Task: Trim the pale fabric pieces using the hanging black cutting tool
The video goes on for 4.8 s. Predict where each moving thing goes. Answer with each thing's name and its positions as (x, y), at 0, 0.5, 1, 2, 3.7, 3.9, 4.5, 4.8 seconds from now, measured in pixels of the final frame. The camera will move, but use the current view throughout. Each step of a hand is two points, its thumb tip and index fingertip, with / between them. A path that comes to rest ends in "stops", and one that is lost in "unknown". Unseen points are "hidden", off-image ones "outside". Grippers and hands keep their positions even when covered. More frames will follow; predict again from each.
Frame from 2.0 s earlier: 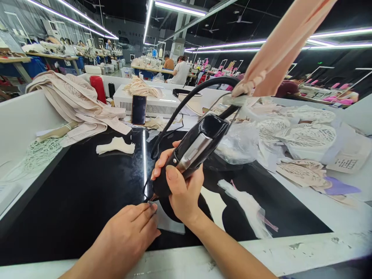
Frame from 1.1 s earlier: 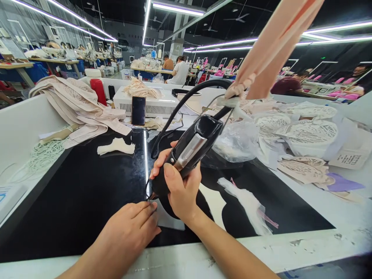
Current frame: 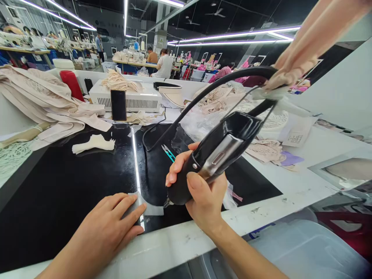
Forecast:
black corded cutting tool: (214, 157) (208, 158) (211, 163) (127, 152) hidden (158, 149) (167, 147) (163, 145)
sheer pale fabric piece: (145, 207) (146, 207) (145, 207) (99, 216) (99, 216) (99, 216) (125, 209) (122, 207)
left hand: (145, 226)/(146, 207) (144, 224)/(146, 207) (141, 224)/(146, 206) (92, 205)/(103, 201) (113, 215)/(119, 211) (108, 220)/(117, 216) (118, 225)/(138, 196) (116, 233)/(137, 196)
right hand: (185, 170)/(191, 150) (181, 168)/(188, 154) (184, 177)/(190, 157) (89, 175)/(114, 151) unknown

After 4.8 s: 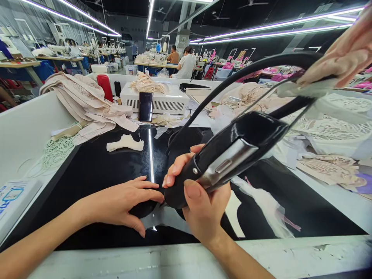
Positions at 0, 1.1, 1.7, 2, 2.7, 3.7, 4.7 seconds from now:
black corded cutting tool: (227, 159) (213, 166) (225, 164) (246, 158) (219, 160) (228, 177) (251, 159)
sheer pale fabric piece: (163, 217) (156, 220) (157, 216) (152, 209) (150, 205) (148, 208) (162, 204)
left hand: (146, 239)/(168, 203) (148, 243)/(167, 203) (148, 233)/(154, 213) (138, 190)/(140, 195) (147, 234)/(160, 201) (149, 236)/(163, 202) (154, 215)/(160, 216)
right hand: (184, 177)/(195, 157) (170, 181)/(182, 158) (186, 185)/(194, 162) (205, 172)/(212, 150) (179, 175)/(194, 158) (180, 198)/(188, 164) (213, 164)/(223, 150)

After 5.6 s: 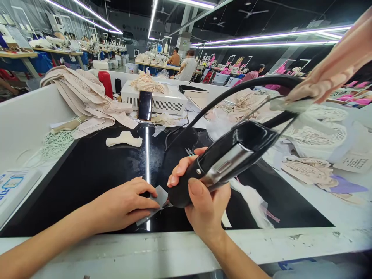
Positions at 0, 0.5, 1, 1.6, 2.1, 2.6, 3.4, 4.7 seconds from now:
black corded cutting tool: (224, 161) (226, 158) (220, 166) (231, 171) (249, 164) (254, 163) (249, 154) (256, 141)
sheer pale fabric piece: (157, 200) (160, 199) (157, 202) (158, 202) (162, 204) (163, 203) (157, 204) (128, 135)
left hand: (149, 211)/(163, 210) (146, 218)/(162, 210) (146, 222)/(162, 212) (148, 223)/(160, 215) (155, 226)/(173, 208) (155, 225)/(174, 208) (150, 196)/(155, 188) (127, 130)/(126, 126)
right hand: (189, 176)/(198, 158) (193, 166)/(203, 151) (185, 179)/(193, 160) (194, 183)/(201, 160) (210, 168)/(221, 154) (210, 165)/(224, 152) (213, 161)/(224, 150) (135, 134)/(134, 135)

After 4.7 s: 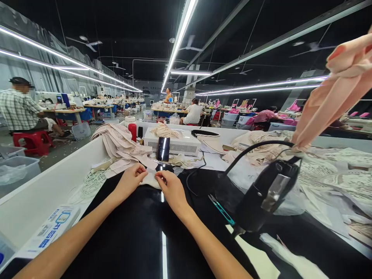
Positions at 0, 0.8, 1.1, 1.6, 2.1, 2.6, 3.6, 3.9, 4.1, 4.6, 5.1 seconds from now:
sheer pale fabric piece: hidden hidden hidden hidden hidden outside (261, 243) (281, 209) (304, 270) outside (185, 274)
left hand: (149, 172)/(148, 168) (148, 180)/(148, 173) (153, 186)/(152, 181) (208, 268)/(210, 275) outside outside outside outside outside outside (187, 252)/(175, 260)
right hand: (156, 177)/(155, 177) (146, 182)/(145, 181) (129, 261)/(128, 258) outside outside outside (266, 231)/(261, 236) (306, 205)/(288, 205) (342, 247)/(300, 249) (247, 276)/(229, 258) (213, 278)/(210, 278)

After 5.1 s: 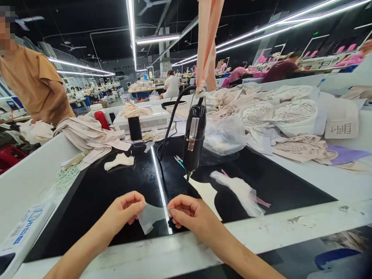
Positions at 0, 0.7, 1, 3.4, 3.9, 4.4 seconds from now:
sheer pale fabric piece: (151, 216) (146, 215) (140, 219) (136, 213) stops
sheer pale fabric piece: hidden hidden hidden (238, 185) (263, 183) (278, 182)
left hand: (148, 201)/(143, 209) (144, 200)/(138, 207) (141, 200)/(136, 209) unknown
right hand: (167, 210)/(168, 212) (164, 219)/(166, 224) (163, 220)/(164, 225) (241, 178)/(236, 183) (265, 168)/(263, 174) (284, 167)/(278, 173)

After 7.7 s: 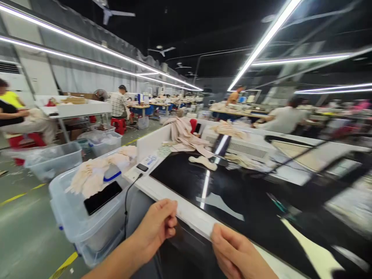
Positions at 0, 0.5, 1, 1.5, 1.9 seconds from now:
sheer pale fabric piece: (195, 218) (200, 238) (197, 230) (231, 225) (228, 218)
left hand: (181, 201)/(171, 212) (190, 208)/(177, 213) (196, 202)/(189, 212) (222, 210)/(215, 214) (228, 203)/(222, 207)
right hand: (210, 229)/(221, 255) (206, 252)/(226, 273) (193, 261)/(218, 277) (250, 217)/(226, 225) (234, 207)/(233, 221)

